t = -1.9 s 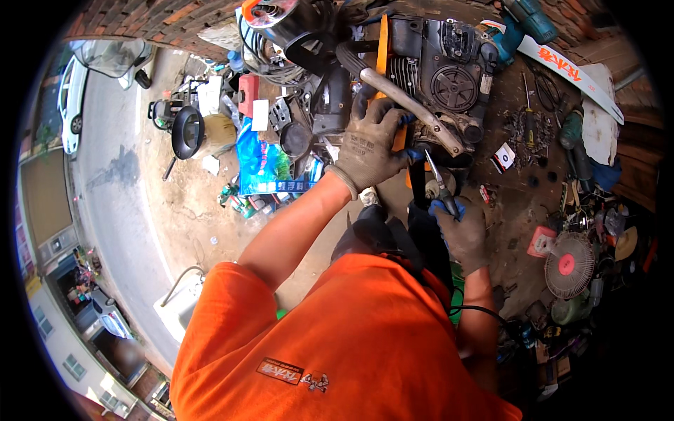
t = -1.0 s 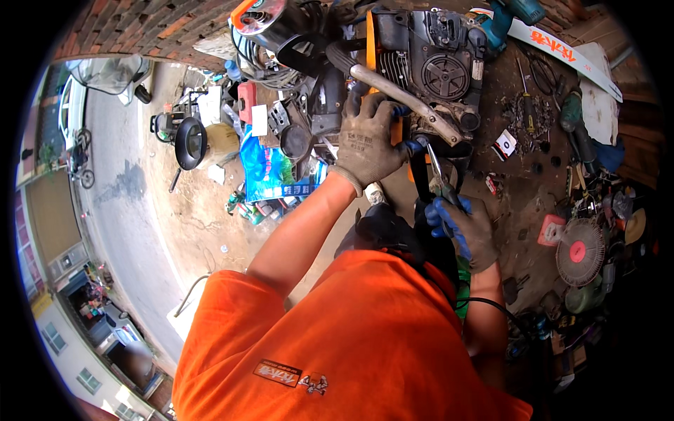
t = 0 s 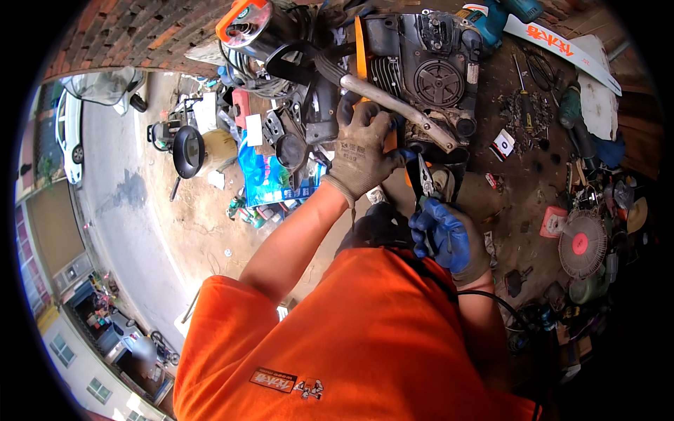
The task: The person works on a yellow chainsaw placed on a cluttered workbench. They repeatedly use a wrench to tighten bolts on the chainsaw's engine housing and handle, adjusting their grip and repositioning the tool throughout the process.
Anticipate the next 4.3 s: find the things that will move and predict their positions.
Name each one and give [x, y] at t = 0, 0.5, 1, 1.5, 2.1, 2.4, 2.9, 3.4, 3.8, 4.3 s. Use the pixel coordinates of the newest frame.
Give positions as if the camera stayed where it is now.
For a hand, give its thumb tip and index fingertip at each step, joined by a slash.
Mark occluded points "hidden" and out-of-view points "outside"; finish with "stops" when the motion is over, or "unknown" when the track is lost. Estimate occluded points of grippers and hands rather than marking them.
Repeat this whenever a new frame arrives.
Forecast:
long-nose pliers: [429, 191] [427, 193] [420, 191] [417, 185] [449, 192] [460, 168] [456, 153] [443, 156] [456, 149] [436, 150]
left hand: [403, 157]/[390, 123] [401, 148]/[388, 117] [406, 151]/[386, 125] [388, 144]/[385, 117] [405, 144]/[389, 115] [406, 140]/[397, 104] [411, 145]/[398, 107] [411, 141]/[397, 104] [415, 140]/[402, 100] [407, 141]/[400, 100]
right hand: [434, 201]/[422, 216] [431, 202]/[417, 218] [421, 202]/[409, 220] [419, 196]/[406, 210] [444, 219]/[446, 216] [480, 192]/[484, 179] [483, 176]/[485, 155] [464, 178]/[468, 164] [482, 163]/[483, 145] [463, 156]/[450, 124]

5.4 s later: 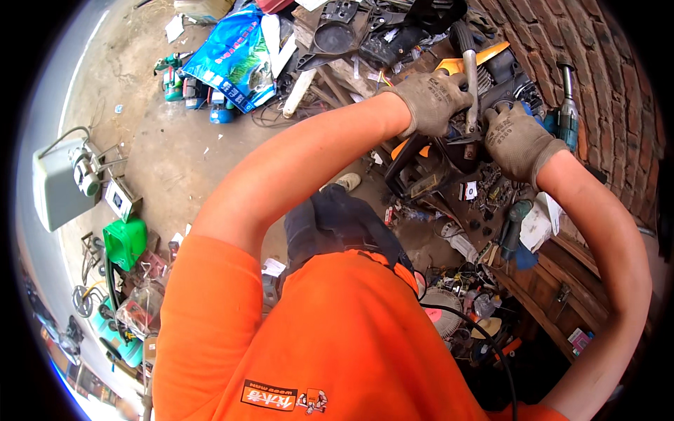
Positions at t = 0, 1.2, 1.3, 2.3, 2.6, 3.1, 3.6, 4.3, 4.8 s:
yellow and black chainsaw: [488, 100] [483, 112] stops
long-nose pliers: [472, 138] [467, 161] [469, 162] [461, 195] [445, 183] [444, 179] [433, 170] [416, 170] [419, 178]
left hand: [444, 124]/[463, 106] [437, 123]/[464, 106] [438, 124]/[465, 107] [430, 124]/[456, 108] [426, 131]/[453, 109] [432, 137]/[455, 112] [423, 136]/[455, 114] [426, 134]/[456, 112] [428, 134]/[452, 107]
right hand: [501, 155]/[499, 142] [473, 184]/[477, 177] [473, 183]/[477, 178] [453, 217]/[459, 206] [429, 211]/[437, 201] [424, 205]/[440, 210] [422, 198]/[403, 180] [390, 179]/[384, 175] [395, 196]/[392, 180]

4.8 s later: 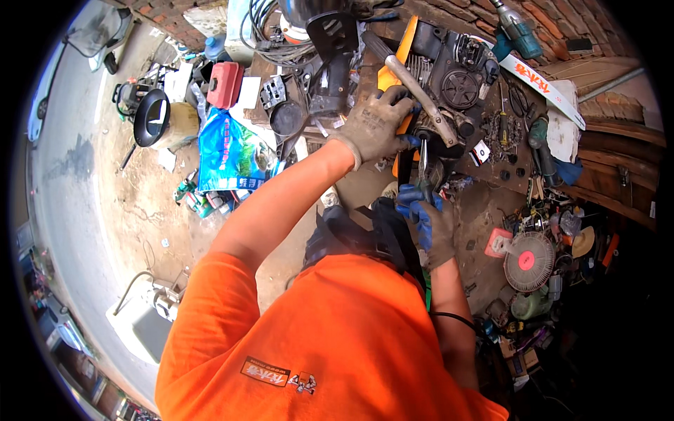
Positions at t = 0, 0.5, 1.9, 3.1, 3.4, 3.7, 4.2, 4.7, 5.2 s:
yellow and black chainsaw: [438, 86] [441, 85] [441, 85] [420, 108] [391, 104] [409, 102] [400, 95] stops
long-nose pliers: [424, 179] [504, 194] [535, 187] stops
teal cordless impact wrench: [516, 36] [516, 36] [516, 36] [516, 36] [516, 36] [516, 36] [516, 36] [532, 45] [550, 255]
long steel socket attachment: outside outside outside outside outside outside outside outside [505, 196]
left hand: [407, 140]/[409, 104] [403, 136]/[413, 108] [366, 59]/[374, 43] [483, 66]/[490, 63] [453, 59]/[442, 55] [464, 59]/[454, 46] [424, 15]/outside [293, 208]/[277, 185] [535, 224]/[548, 212]
right hand: [415, 205]/[406, 192] [491, 209]/[488, 204] [519, 195]/[532, 191] [418, 193]/[396, 188] [400, 189]/[379, 197] [418, 195]/[406, 172] [516, 111]/[507, 103] [507, 36]/[508, 26] [527, 250]/[545, 232]

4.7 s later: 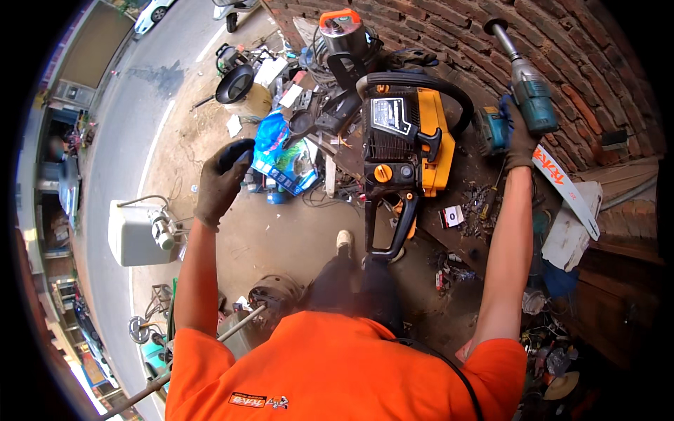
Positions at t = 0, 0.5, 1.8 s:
teal cordless impact wrench: [523, 105] [475, 343] [259, 382]
long steel socket attachment: [502, 37] [465, 279] hidden
left hand: [248, 157]/[251, 144] [450, 284]/[474, 276] [546, 160]/[536, 145]
right hand: [505, 100]/[515, 93] [454, 330]/[484, 320] [268, 386]/[274, 390]

